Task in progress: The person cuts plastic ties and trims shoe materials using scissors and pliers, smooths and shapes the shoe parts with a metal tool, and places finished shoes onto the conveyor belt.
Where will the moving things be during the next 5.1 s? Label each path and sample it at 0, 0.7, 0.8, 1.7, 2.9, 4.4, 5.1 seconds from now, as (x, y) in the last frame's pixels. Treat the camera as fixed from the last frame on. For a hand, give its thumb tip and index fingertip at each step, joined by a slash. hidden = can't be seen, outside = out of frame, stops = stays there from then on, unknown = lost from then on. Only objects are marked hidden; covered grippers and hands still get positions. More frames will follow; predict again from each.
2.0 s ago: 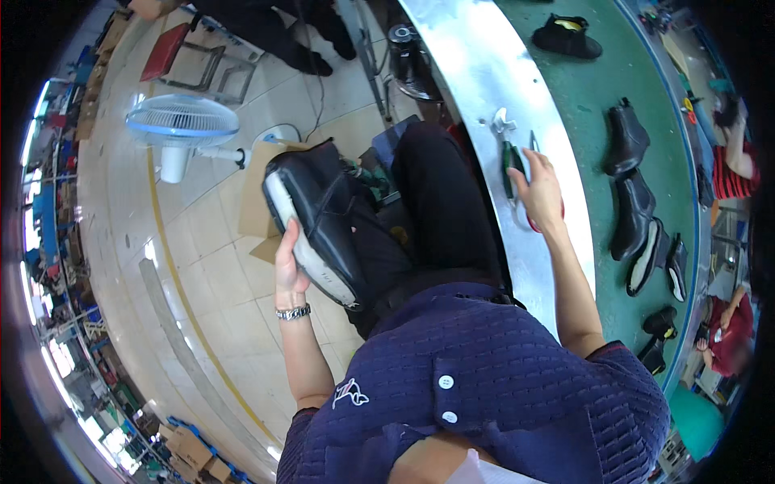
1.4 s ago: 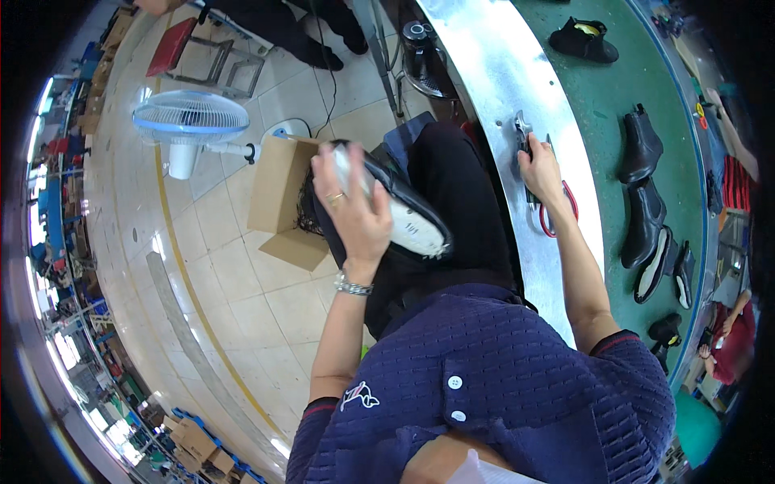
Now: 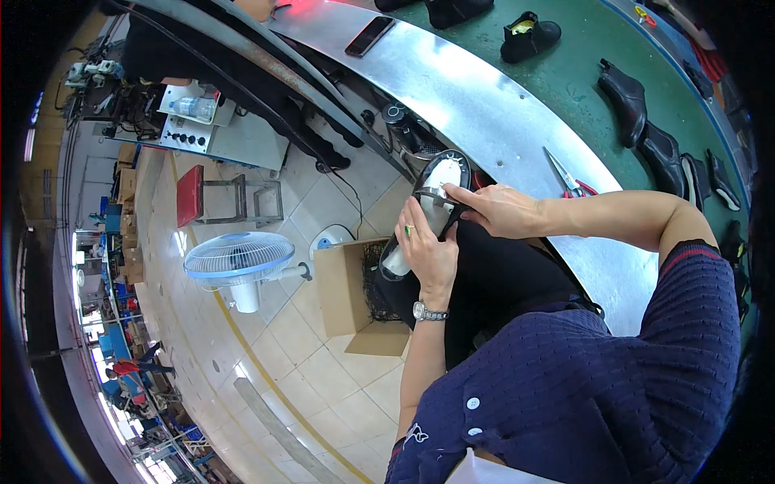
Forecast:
black ankle boot with white insole: (426, 208) (423, 213) (421, 214) (425, 220) (420, 215) (427, 283) (428, 287)
green-handled lasting pliers: (451, 202) (426, 149) (435, 167) (436, 183) (413, 192) (470, 246) (430, 297)
left hand: (449, 225)/(411, 198) (447, 220)/(416, 200) (445, 221)/(413, 200) (451, 213)/(421, 198) (428, 238)/(405, 218) (453, 300)/(404, 284) (425, 312)/(416, 300)
right hand: (469, 217)/(446, 188) (435, 173)/(417, 135) (451, 186)/(426, 154) (451, 195)/(421, 165) (448, 208)/(406, 183) (475, 261)/(454, 234) (452, 297)/(414, 294)

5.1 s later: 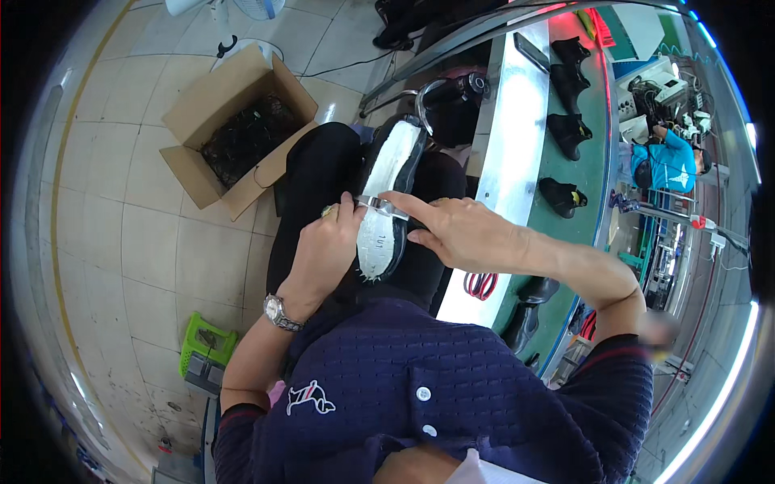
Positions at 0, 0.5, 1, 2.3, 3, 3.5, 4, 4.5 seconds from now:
black ankle boot with white insole: (389, 200) (388, 199) (383, 199) (386, 196) (385, 198) (384, 193) (383, 200) (378, 181)
green-handled lasting pliers: (400, 213) (413, 213) (418, 130) (429, 225) (397, 213) (386, 227) (388, 221) (381, 238)
left hand: (358, 214)/(356, 194) (380, 171)/(380, 157) (386, 177)/(377, 151) (349, 204)/(364, 180) (379, 214)/(361, 180) (375, 227)/(353, 175) (371, 229)/(348, 181) (375, 259)/(347, 182)
right hand: (417, 236)/(390, 192) (419, 241)/(401, 199) (432, 158)/(411, 103) (433, 234)/(378, 226) (410, 217)/(374, 169) (421, 224)/(367, 192) (403, 232)/(376, 186) (415, 244)/(364, 210)

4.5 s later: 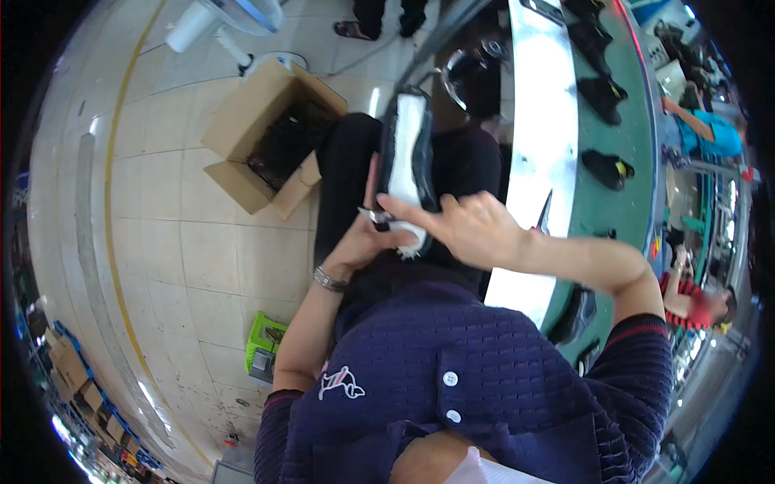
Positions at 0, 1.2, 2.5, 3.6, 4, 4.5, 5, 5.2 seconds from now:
black ankle boot with white insole: (407, 169) (417, 186) (411, 232) (440, 194) (595, 246) (604, 242) stops
black ankle boot with white insole: (607, 168) (607, 168) (607, 168) (607, 168) (607, 168) (610, 195) (608, 221) (554, 210)
green-handled lasting pliers: (385, 218) (508, 250) (461, 267) (589, 239) stops
left hand: (412, 244)/(380, 176) (434, 257)/(409, 161) (442, 206)/(430, 204) (411, 109)/(415, 80) (444, 134)/(437, 111) (469, 157)/(464, 136) (517, 256)/(546, 180) (502, 260)/(524, 171)
right hand: (443, 225)/(385, 197) (490, 260)/(484, 245) (441, 268)/(458, 304) (484, 282)/(496, 230) (605, 267)/(608, 271) (594, 183)/(598, 188) (649, 203)/(641, 229) (606, 170)/(601, 200)

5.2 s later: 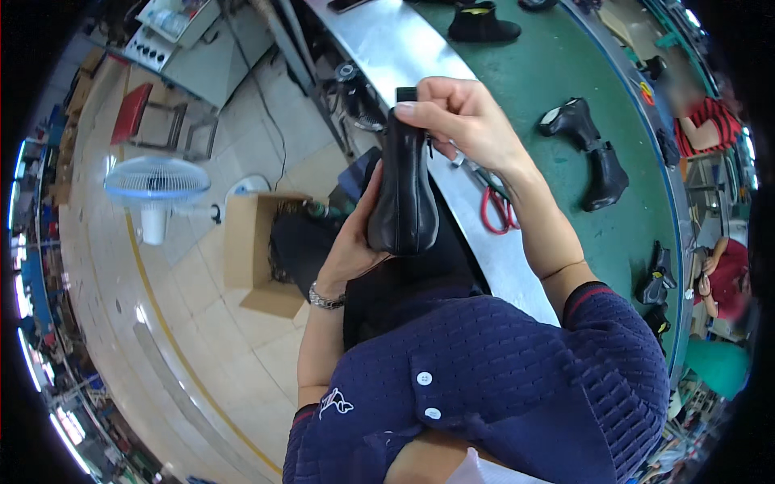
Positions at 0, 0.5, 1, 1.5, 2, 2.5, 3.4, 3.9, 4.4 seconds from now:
black ankle boot with white insole: (403, 188) (318, 233) (320, 260) (334, 247) (335, 247) (339, 248) (338, 246) (337, 245) (332, 245)
green-handled lasting pliers: (484, 177) (480, 169) (475, 185) (351, 211) (357, 207) (334, 193) (305, 198) (441, 141) (441, 141)
red-handled scissors: (494, 203) (494, 203) (494, 203) (494, 203) (494, 203) (494, 203) (494, 203) (494, 203) (454, 215)
black plastic tie: hidden hidden (295, 238) (306, 227) (312, 226) (310, 224) (305, 222) (302, 223) (297, 224)
left hand: (415, 258)/(384, 166) (348, 279)/(307, 241) (311, 243)/(309, 233) (307, 230)/(284, 212) (290, 211)/(286, 201) (297, 228)/(288, 201) (281, 215)/(272, 202) (283, 223)/(281, 193) (284, 228)/(271, 209)
right hand: (400, 109)/(438, 133) (472, 184)/(473, 158) (455, 177)/(452, 173) (336, 221)/(332, 190) (340, 221)/(329, 189) (344, 209)/(316, 184) (330, 207)/(294, 179) (456, 165)/(464, 136) (461, 231)/(461, 221)

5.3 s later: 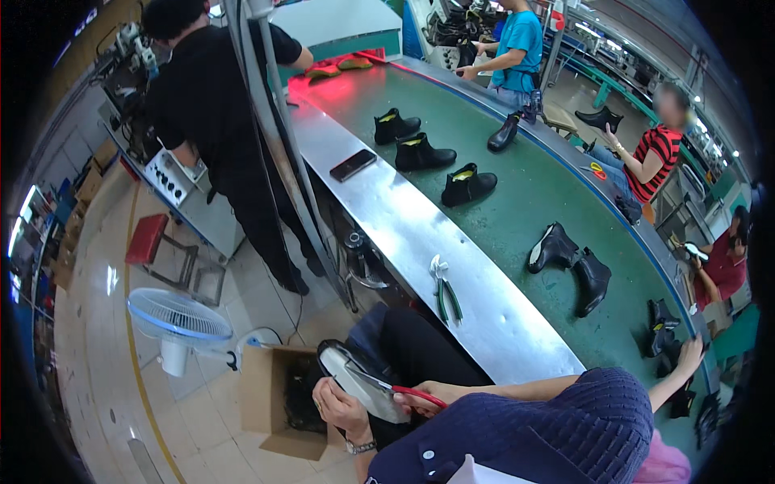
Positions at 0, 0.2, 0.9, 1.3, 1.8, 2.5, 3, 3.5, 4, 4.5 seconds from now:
black ankle boot with white insole: (361, 381) (360, 379) (367, 376) (371, 326) (363, 315) stops
green-handled lasting pliers: (443, 288) (443, 288) (443, 288) (443, 288) (437, 279) (402, 294) (379, 303) (385, 299) (381, 283) (368, 282)
red-handled scissors: (397, 388) (393, 383) (518, 315) (511, 318) stops
left hand: (329, 382)/(327, 380) (323, 374)/(324, 375) (326, 389)/(299, 373) (383, 320)/(371, 301) (353, 292)/(346, 299) (379, 331)/(336, 295) (380, 336)/(349, 303) (377, 333)/(354, 309) stops
right hand: (392, 396)/(407, 413) (393, 391)/(405, 409) (500, 337)/(526, 315) (466, 303)/(479, 287) (432, 298)/(442, 274) (403, 303)/(376, 283) (397, 325)/(376, 303) (397, 300)/(369, 285) (384, 286)/(372, 263) (378, 295)/(367, 272)

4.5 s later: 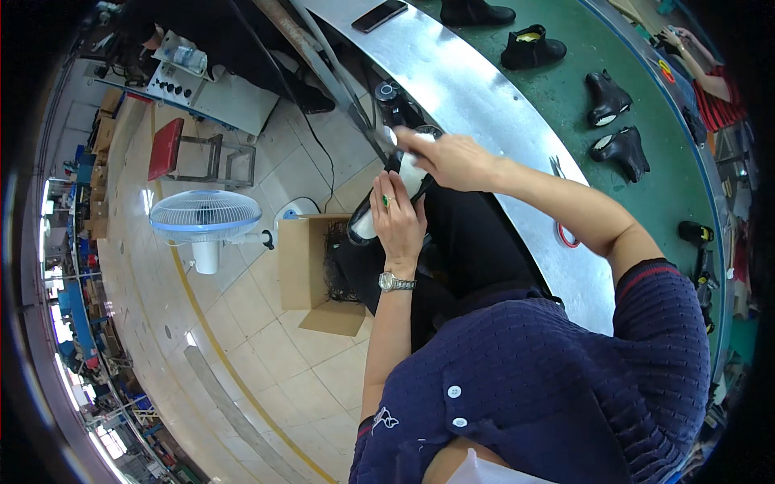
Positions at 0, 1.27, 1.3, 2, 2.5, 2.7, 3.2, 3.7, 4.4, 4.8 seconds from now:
black ankle boot with white insole: (395, 184) (400, 177) (401, 174) (399, 172) (401, 194) (413, 232) (396, 255) (405, 257) stops
green-handled lasting pliers: (402, 143) (375, 167) (378, 173) (379, 184) (383, 148) (419, 198) (387, 272) (402, 276) (349, 238) (350, 259)
left hand: (416, 197)/(393, 174) (406, 205)/(380, 188) (407, 204)/(382, 188) (394, 223)/(364, 202) (398, 231)/(382, 200) (410, 259)/(359, 239) (377, 287)/(384, 289) (361, 273)/(384, 247) (384, 255)/(373, 233) (391, 259)/(378, 235)
right hand: (416, 159)/(401, 131) (416, 193)/(379, 156) (417, 193)/(381, 156) (407, 202)/(377, 166) (402, 163)/(383, 138) (436, 215)/(415, 190) (426, 272)/(385, 264) (432, 276)/(397, 265) (379, 231)/(340, 230) (384, 256)/(339, 242)

